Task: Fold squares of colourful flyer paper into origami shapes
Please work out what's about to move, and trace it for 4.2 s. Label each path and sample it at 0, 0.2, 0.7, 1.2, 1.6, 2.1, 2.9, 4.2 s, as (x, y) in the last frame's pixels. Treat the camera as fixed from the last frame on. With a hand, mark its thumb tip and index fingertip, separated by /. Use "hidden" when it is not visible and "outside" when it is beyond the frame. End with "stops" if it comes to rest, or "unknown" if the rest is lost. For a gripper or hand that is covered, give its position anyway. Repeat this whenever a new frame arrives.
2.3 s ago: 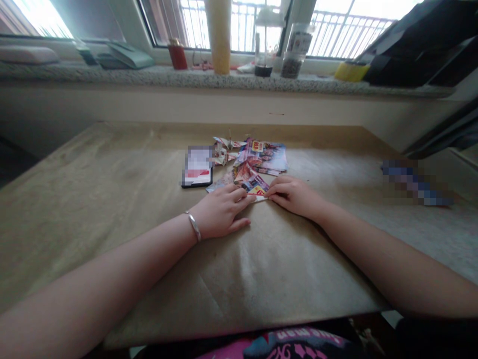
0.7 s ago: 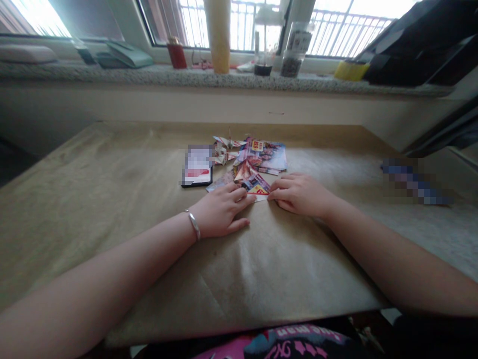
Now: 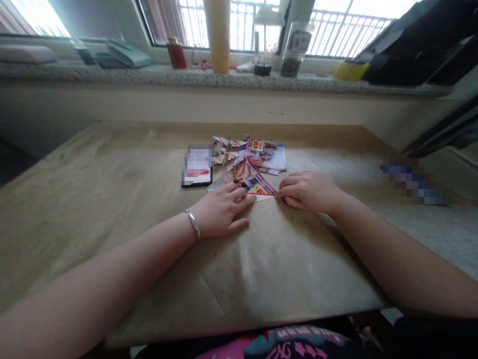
left hand: (252, 223)/(256, 199) (252, 223)/(256, 199) (252, 223)/(256, 199) (253, 221)/(257, 199) (254, 219)/(262, 200) (250, 216)/(258, 203) (240, 212)/(251, 207) (230, 207)/(234, 215)
right hand: (285, 196)/(277, 199) (289, 195)/(282, 199) (290, 193)/(284, 197) (273, 201)/(263, 203) stops

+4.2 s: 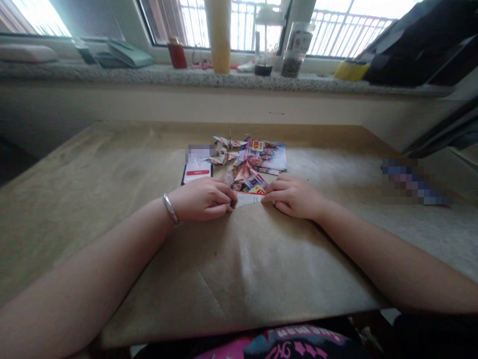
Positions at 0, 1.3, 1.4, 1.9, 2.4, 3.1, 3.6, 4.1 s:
left hand: (229, 207)/(233, 214) (239, 209)/(242, 199) (240, 208)/(243, 200) (243, 199)/(239, 202) (246, 199)/(242, 201) (241, 195)/(238, 198) (239, 194)/(237, 196) (243, 196)/(241, 199)
right hand: (274, 200)/(264, 204) (267, 200)/(265, 200) (265, 200)/(262, 198) (256, 201)/(256, 202) (262, 199)/(260, 202) (279, 193)/(280, 194) (281, 192)/(282, 194) (283, 188)/(283, 190)

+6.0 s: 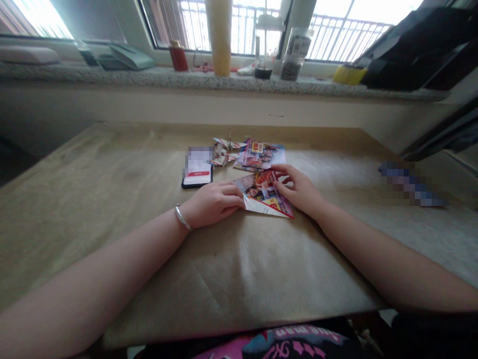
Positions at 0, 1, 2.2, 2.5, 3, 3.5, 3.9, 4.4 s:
partly folded colourful flyer square: (264, 194) (267, 203) (255, 183) (254, 185) (260, 188) (265, 189) stops
left hand: (241, 205)/(245, 209) (239, 205)/(248, 201) (240, 200)/(250, 193) (240, 202)/(248, 195) (239, 207)/(250, 198) stops
right hand: (275, 183)/(269, 169) (284, 186)/(278, 187) (275, 190)/(263, 180) (269, 195)/(264, 193) (278, 204)/(279, 208) (283, 195)/(269, 195) (275, 186)/(276, 191) (274, 187)/(276, 190)

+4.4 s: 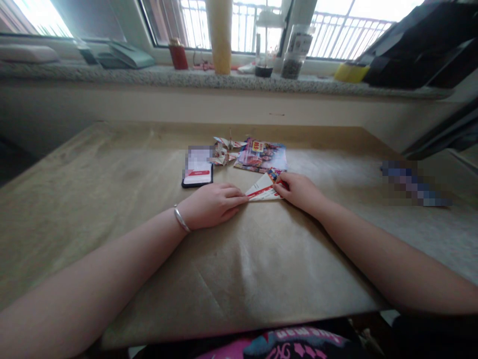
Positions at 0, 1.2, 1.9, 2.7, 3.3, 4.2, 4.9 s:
partly folded colourful flyer square: (266, 188) (259, 187) (254, 190) stops
left hand: (239, 208)/(252, 201) (241, 209)/(255, 202) (239, 208)/(249, 204) (236, 205)/(244, 207) (233, 202)/(239, 204) (240, 207)/(247, 202) (238, 205)/(247, 203)
right hand: (275, 186)/(277, 190) (257, 195)/(257, 196) (255, 192)/(259, 192) (256, 194)/(259, 194) (257, 193)/(259, 194) (252, 193)/(258, 193) (253, 193)/(258, 194)

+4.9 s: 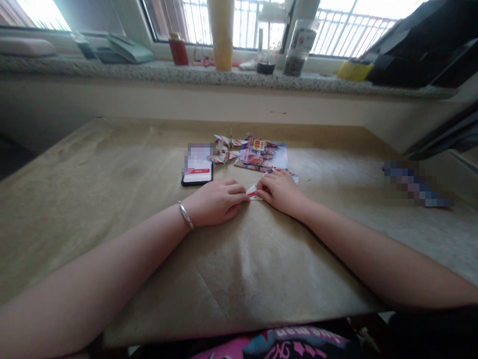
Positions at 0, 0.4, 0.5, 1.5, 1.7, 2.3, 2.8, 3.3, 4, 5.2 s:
left hand: (240, 204)/(249, 202) (236, 204)/(249, 202) (235, 204)/(248, 203) (226, 204)/(242, 207) (230, 203)/(241, 205) (238, 206)/(251, 203) (237, 206)/(245, 205) (235, 205)/(247, 205) (235, 205)/(247, 205) (231, 205)/(241, 207)
right hand: (255, 192)/(260, 193) (255, 192)/(260, 193) (256, 192)/(260, 193) (257, 193)/(261, 194) (257, 193)/(261, 193) (258, 192)/(259, 191) (256, 201)/(251, 201) (256, 201)/(250, 202) (260, 202)/(252, 203) (271, 201)/(263, 205)

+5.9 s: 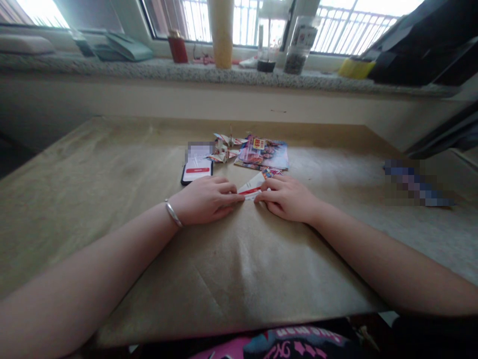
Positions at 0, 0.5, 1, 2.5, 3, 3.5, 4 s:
left hand: (234, 208)/(245, 200) (231, 206)/(240, 202) (233, 206)/(238, 203) (216, 206)/(230, 205) (214, 205)/(226, 206) (213, 205)/(224, 208) (211, 205)/(214, 209)
right hand: (267, 201)/(256, 202) (261, 200)/(251, 201) (269, 201)/(258, 202) (286, 199)/(275, 204) (289, 199)/(278, 205) (292, 200)/(284, 207) (293, 198)/(285, 206)

